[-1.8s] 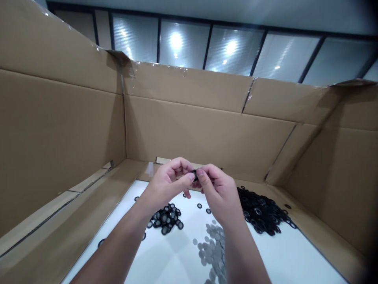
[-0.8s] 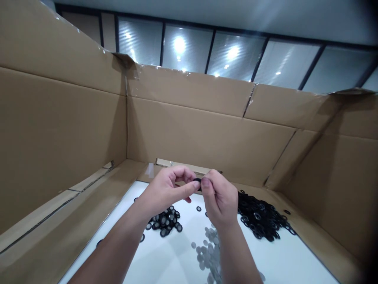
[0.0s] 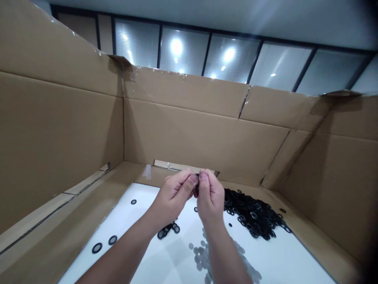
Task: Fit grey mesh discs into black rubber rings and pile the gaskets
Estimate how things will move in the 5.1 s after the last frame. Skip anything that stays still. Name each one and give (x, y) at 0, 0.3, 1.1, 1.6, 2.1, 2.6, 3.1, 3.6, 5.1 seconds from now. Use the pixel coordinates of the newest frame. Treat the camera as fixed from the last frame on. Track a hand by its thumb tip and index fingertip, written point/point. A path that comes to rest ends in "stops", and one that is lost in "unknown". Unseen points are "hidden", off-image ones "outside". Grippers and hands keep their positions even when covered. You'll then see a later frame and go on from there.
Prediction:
black rubber ring with grey mesh: (197, 177) (201, 179) (197, 177) (193, 182) (194, 184) (189, 178) (187, 184) (190, 183) (189, 177)
left hand: (195, 176)/(192, 193) (197, 177)/(192, 194) (192, 175)/(190, 192) (187, 176)/(181, 196) (188, 180)/(183, 199) (183, 173)/(180, 192) (183, 173)/(173, 191) (185, 176)/(179, 195) (194, 175)/(191, 181)
right hand: (203, 174)/(200, 192) (206, 177)/(202, 193) (204, 176)/(197, 189) (197, 177)/(196, 196) (199, 181)/(195, 200) (196, 177)/(190, 191) (192, 178)/(191, 195) (193, 181)/(190, 198) (192, 182)/(191, 168)

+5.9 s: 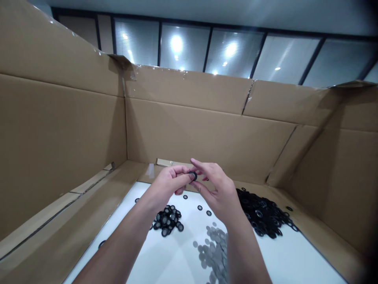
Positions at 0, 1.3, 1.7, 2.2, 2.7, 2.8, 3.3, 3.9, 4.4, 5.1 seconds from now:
left hand: (198, 175)/(192, 182) (195, 171)/(197, 172) (194, 172)/(194, 179) (195, 173)/(196, 175) (193, 175)/(191, 174) (192, 175)/(190, 176) (195, 178)/(187, 178) (191, 173)/(197, 173) (195, 175)/(192, 176) (191, 178)/(191, 182)
right hand: (195, 180)/(191, 160) (196, 174)/(201, 158) (192, 176)/(199, 158) (191, 178)/(197, 158) (190, 180)/(197, 156) (190, 180)/(198, 155) (190, 182)/(198, 155) (190, 180)/(198, 156) (191, 177)/(190, 157) (189, 180)/(187, 160)

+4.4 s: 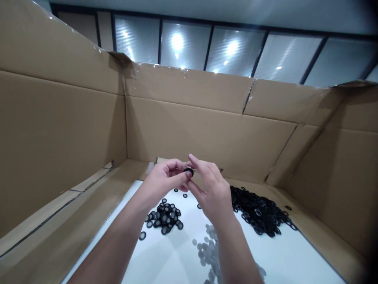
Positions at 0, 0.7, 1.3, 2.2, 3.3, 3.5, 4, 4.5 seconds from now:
left hand: (195, 174)/(192, 174) (191, 177)/(191, 181) (192, 176)/(191, 177) (192, 175)/(188, 168) (192, 176)/(189, 170) (193, 176)/(190, 170) (193, 175)/(188, 168) (177, 198)/(179, 196)
right hand: (191, 175)/(190, 156) (189, 179)/(187, 159) (190, 181)/(187, 160) (187, 180)/(182, 163) (189, 179)/(183, 160) (187, 180)/(183, 160) (188, 179)/(188, 159) (248, 189)/(247, 181)

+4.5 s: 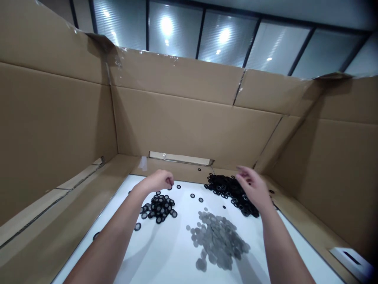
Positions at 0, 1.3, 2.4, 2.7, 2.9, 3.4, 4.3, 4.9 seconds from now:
black rubber ring: hidden (212, 194) hidden hidden hidden (181, 174) stops
left hand: (171, 189)/(172, 187) (194, 215)/(197, 212) unknown
right hand: (237, 177)/(236, 170) (215, 192)/(213, 194) unknown

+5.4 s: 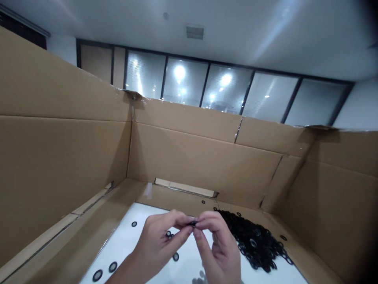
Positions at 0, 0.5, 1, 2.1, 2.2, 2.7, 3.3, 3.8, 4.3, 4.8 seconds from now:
black rubber ring: (193, 224) (190, 218) (195, 217) (185, 215) (185, 214) (186, 216) (187, 221) (196, 220) (185, 226) (190, 218)
grey mesh disc: hidden (194, 218) (196, 218) (186, 216) (186, 215) (187, 216) (187, 221) (196, 220) (193, 219) (190, 218)
left hand: (189, 225)/(195, 224) (187, 221)/(188, 220) (191, 224)/(190, 224) (184, 218)/(183, 218) (185, 216)/(182, 218) (187, 217)/(184, 220) (187, 226)/(183, 230) (196, 220)/(192, 223) (190, 227)/(183, 234) (191, 219)/(188, 225)
right hand: (200, 225)/(198, 230) (200, 224)/(200, 227) (198, 221)/(202, 223) (191, 215)/(188, 215) (192, 214)/(188, 216) (190, 213)/(191, 225) (191, 218)/(192, 234) (201, 218)/(197, 233) (187, 224)/(195, 242) (192, 216)/(193, 233)

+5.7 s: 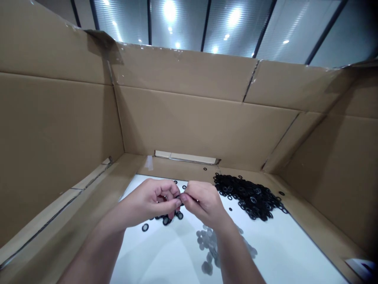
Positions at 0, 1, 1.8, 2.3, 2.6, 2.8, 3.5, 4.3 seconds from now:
black rubber ring: (180, 197) (190, 187) (188, 192) (183, 196) (186, 191) (192, 189) (183, 199) (184, 189)
grey mesh disc: hidden (190, 187) (188, 192) (183, 196) (186, 192) (192, 190) (183, 200) (183, 189)
left hand: (181, 201)/(176, 206) (187, 188)/(185, 192) (191, 191)/(189, 197) (186, 196)/(180, 201) (189, 192)/(184, 195) (193, 187)/(190, 192) (185, 200)/(179, 204) (185, 187)/(182, 193)
right hand: (182, 193)/(188, 208) (198, 183)/(194, 196) (192, 186)/(194, 201) (187, 188)/(194, 204) (190, 186)/(190, 201) (200, 185)/(195, 199) (186, 191)/(195, 207) (196, 183)/(192, 198)

